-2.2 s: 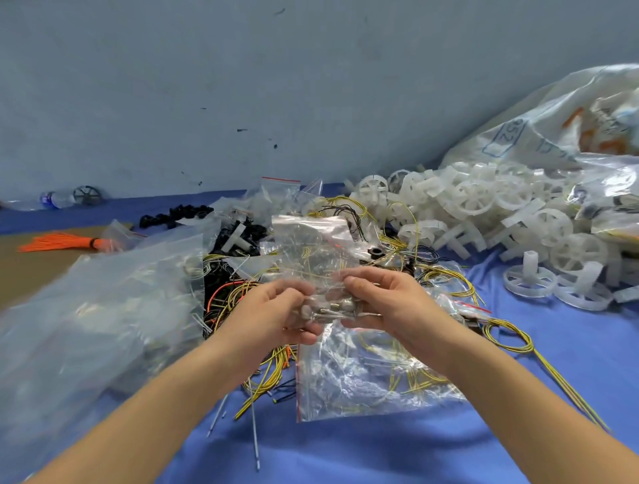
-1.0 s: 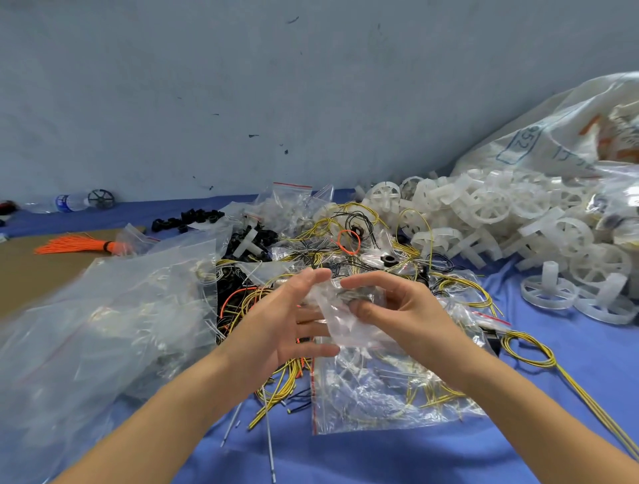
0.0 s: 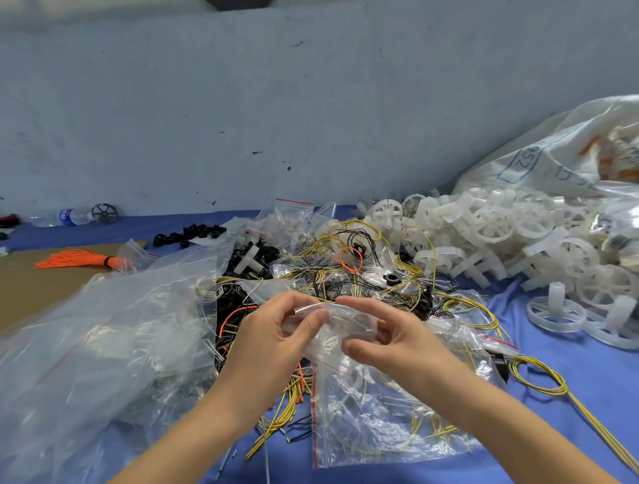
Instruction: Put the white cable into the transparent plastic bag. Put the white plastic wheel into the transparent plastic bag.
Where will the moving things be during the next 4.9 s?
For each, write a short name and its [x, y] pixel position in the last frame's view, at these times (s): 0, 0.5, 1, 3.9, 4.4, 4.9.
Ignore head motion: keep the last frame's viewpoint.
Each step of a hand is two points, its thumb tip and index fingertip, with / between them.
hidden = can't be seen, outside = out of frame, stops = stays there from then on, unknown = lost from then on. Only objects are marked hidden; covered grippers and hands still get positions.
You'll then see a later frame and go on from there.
small clear bag of metal parts: [334, 331] [340, 332] [342, 319] hidden [449, 349] [449, 349]
transparent zip bag with red seal: [391, 411] [391, 411] [391, 411] [399, 383] [418, 380] [418, 380]
left hand: [327, 314]/[326, 314] [331, 330]/[334, 284] [334, 322]/[342, 310] [327, 337]/[341, 334] [388, 270]/[402, 273] [507, 356]/[497, 345]
right hand: [338, 345]/[333, 299] [354, 339]/[341, 296] [338, 331]/[339, 299] [376, 291]/[349, 272] [488, 239]/[475, 229] [493, 259]/[480, 259]

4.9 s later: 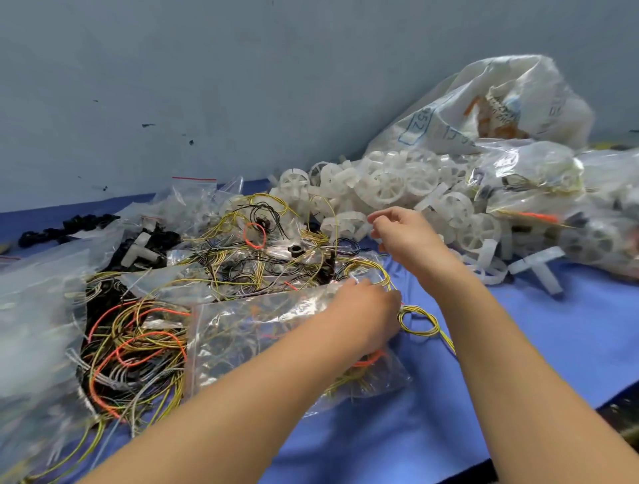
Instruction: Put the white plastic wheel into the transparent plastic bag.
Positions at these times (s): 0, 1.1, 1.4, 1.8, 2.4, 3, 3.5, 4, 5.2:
transparent zip bag with red seal: [280, 339] [304, 354] [316, 347] [314, 346] [291, 356] [296, 366] [296, 366] [296, 366] [305, 361]
white plastic wheel: [438, 262] [438, 262] [438, 262] [438, 262] [438, 262] [438, 262] hidden hidden [209, 344]
left hand: [391, 309]/[386, 300] [175, 338]/[179, 339] [186, 358]/[200, 368] [155, 286]/[229, 324] [231, 340]/[241, 336] [290, 218]/[306, 219] [409, 234]/[415, 222] [415, 236]/[422, 234] [182, 349]/[211, 343]
right hand: [374, 218]/[362, 220] [202, 352]/[191, 359] [190, 340]/[191, 346] [202, 346]/[192, 352] [219, 328]/[186, 324] [360, 251]/[348, 255] [423, 232]/[421, 247] [433, 162]/[419, 163] [224, 316]/[208, 327]

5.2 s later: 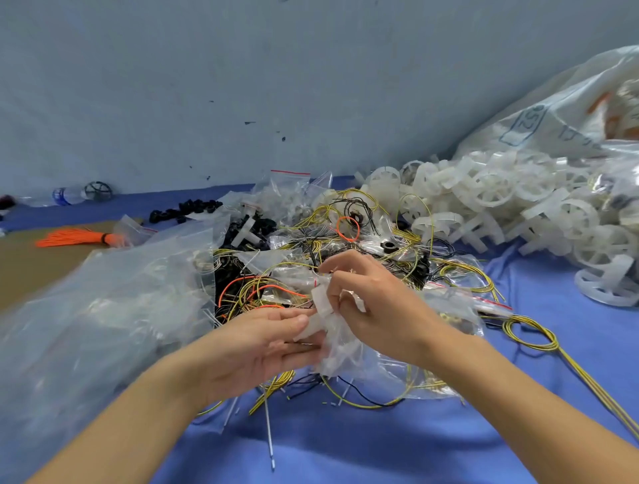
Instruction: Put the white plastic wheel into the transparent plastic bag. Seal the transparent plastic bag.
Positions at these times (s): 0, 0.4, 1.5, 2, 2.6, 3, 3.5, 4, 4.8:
transparent zip bag with red seal: [394, 354] [394, 350] [405, 348] [422, 325] [397, 328] [399, 320] [399, 320] [399, 320] [388, 324]
white plastic wheel: [327, 321] [335, 334] hidden hidden [433, 315] [432, 323] stops
white plastic wheel: hidden hidden hidden hidden hidden hidden hidden [455, 135] [256, 276]
left hand: [310, 322]/[331, 321] [339, 328]/[324, 340] unknown
right hand: [344, 298]/[332, 306] [336, 297]/[320, 304] [314, 306]/[310, 298] [323, 299]/[316, 301] [431, 222]/[413, 216] [501, 235]/[483, 230] [495, 201]/[492, 183] [437, 143]/[421, 136] [327, 263]/[299, 261]

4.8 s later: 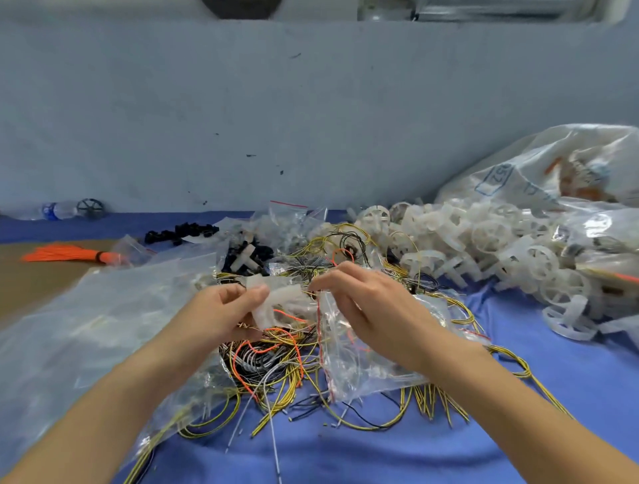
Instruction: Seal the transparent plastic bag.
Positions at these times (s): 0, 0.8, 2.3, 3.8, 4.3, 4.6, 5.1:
transparent zip bag with red seal: [384, 349] [390, 349] [391, 351] [352, 289] [354, 284] [355, 316] [360, 318]
white plastic wheel: [421, 351] [421, 351] [421, 351] hidden [353, 347] [351, 376] [354, 378]
white plastic wheel: [270, 299] [320, 325] [391, 359] [344, 322] [347, 311] [348, 337] [351, 337]
left hand: [269, 290]/[268, 310] [309, 315]/[320, 324] [372, 368]/[381, 378] [306, 233]/[299, 238] [290, 226]/[297, 209] [301, 246]/[302, 230] [310, 243]/[309, 223]
right hand: [337, 290]/[312, 287] [343, 306]/[338, 308] [351, 289]/[335, 287] [408, 220]/[402, 222] [432, 216]/[416, 215] [418, 232]/[403, 235] [385, 201]/[379, 188]

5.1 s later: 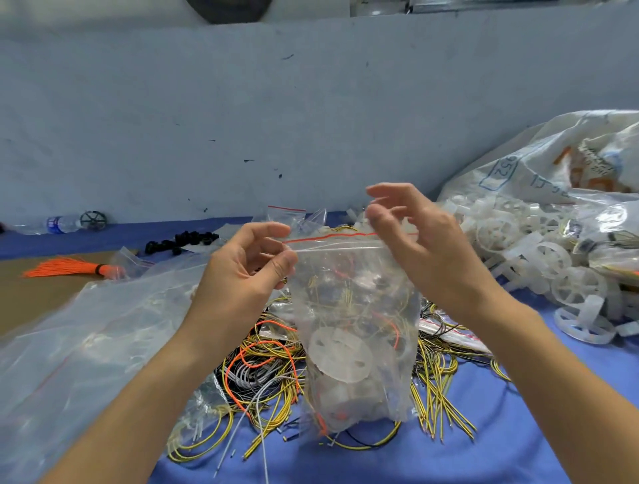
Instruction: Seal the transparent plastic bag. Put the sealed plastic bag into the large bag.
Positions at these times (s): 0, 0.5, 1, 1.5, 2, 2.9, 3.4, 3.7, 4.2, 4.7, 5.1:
transparent zip bag with red seal: [354, 329] [359, 337] [357, 339] [351, 342] [341, 341] [327, 340] [322, 341] stops
white plastic wheel: [349, 394] [353, 392] [351, 395] [349, 398] [346, 398] [342, 397] stops
white plastic wheel: [340, 354] [345, 356] [343, 358] [339, 358] [333, 360] [317, 364] [308, 365] stops
left hand: [294, 255]/[293, 234] [308, 256]/[316, 249] [304, 258]/[311, 262] [307, 256]/[312, 259] [305, 261]/[308, 262] [309, 265]/[308, 270] [324, 257]/[324, 266] [330, 250]/[326, 262] [326, 256]/[322, 281] [329, 258]/[330, 271] [325, 253]/[324, 265]
right hand: [372, 207]/[367, 193] [324, 259]/[321, 253] [326, 256]/[327, 255] [327, 257]/[326, 256] [333, 257]/[328, 254] [339, 249]/[339, 248] [328, 253]/[326, 252] [321, 249]/[320, 249] [316, 246]/[312, 247] [319, 249]/[314, 252] [316, 248]/[312, 243]

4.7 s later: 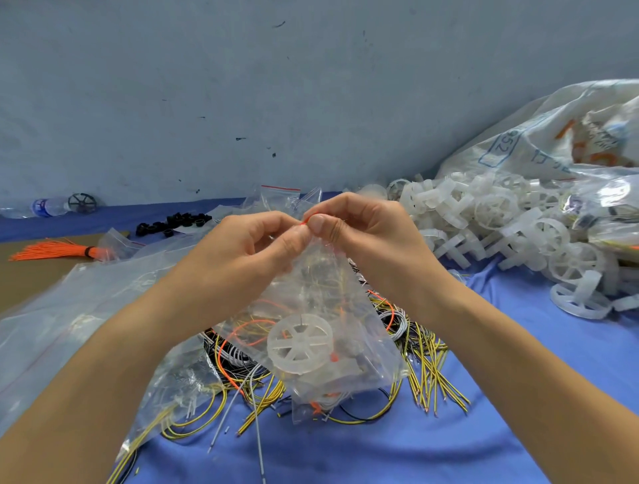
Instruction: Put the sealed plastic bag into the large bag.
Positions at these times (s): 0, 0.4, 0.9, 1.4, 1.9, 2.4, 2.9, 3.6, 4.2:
transparent zip bag with red seal: [315, 317] [314, 318] [319, 311] [338, 298] [353, 285] [568, 239] outside outside hidden
white plastic wheel: [332, 375] [331, 376] [331, 372] [345, 359] hidden hidden hidden hidden hidden
white plastic wheel: [300, 343] [299, 343] [302, 341] [330, 323] [346, 316] [547, 281] outside hidden hidden
left hand: [320, 229]/[322, 244] [316, 225]/[315, 238] [307, 232]/[307, 241] [289, 237]/[289, 245] [279, 235]/[279, 243] [490, 138]/[458, 141] outside outside [281, 151]/[270, 166]
right hand: [310, 222]/[305, 225] [307, 220]/[303, 215] [321, 212]/[321, 214] [374, 193]/[370, 195] [402, 187]/[396, 190] outside outside outside [316, 147]/[311, 135]

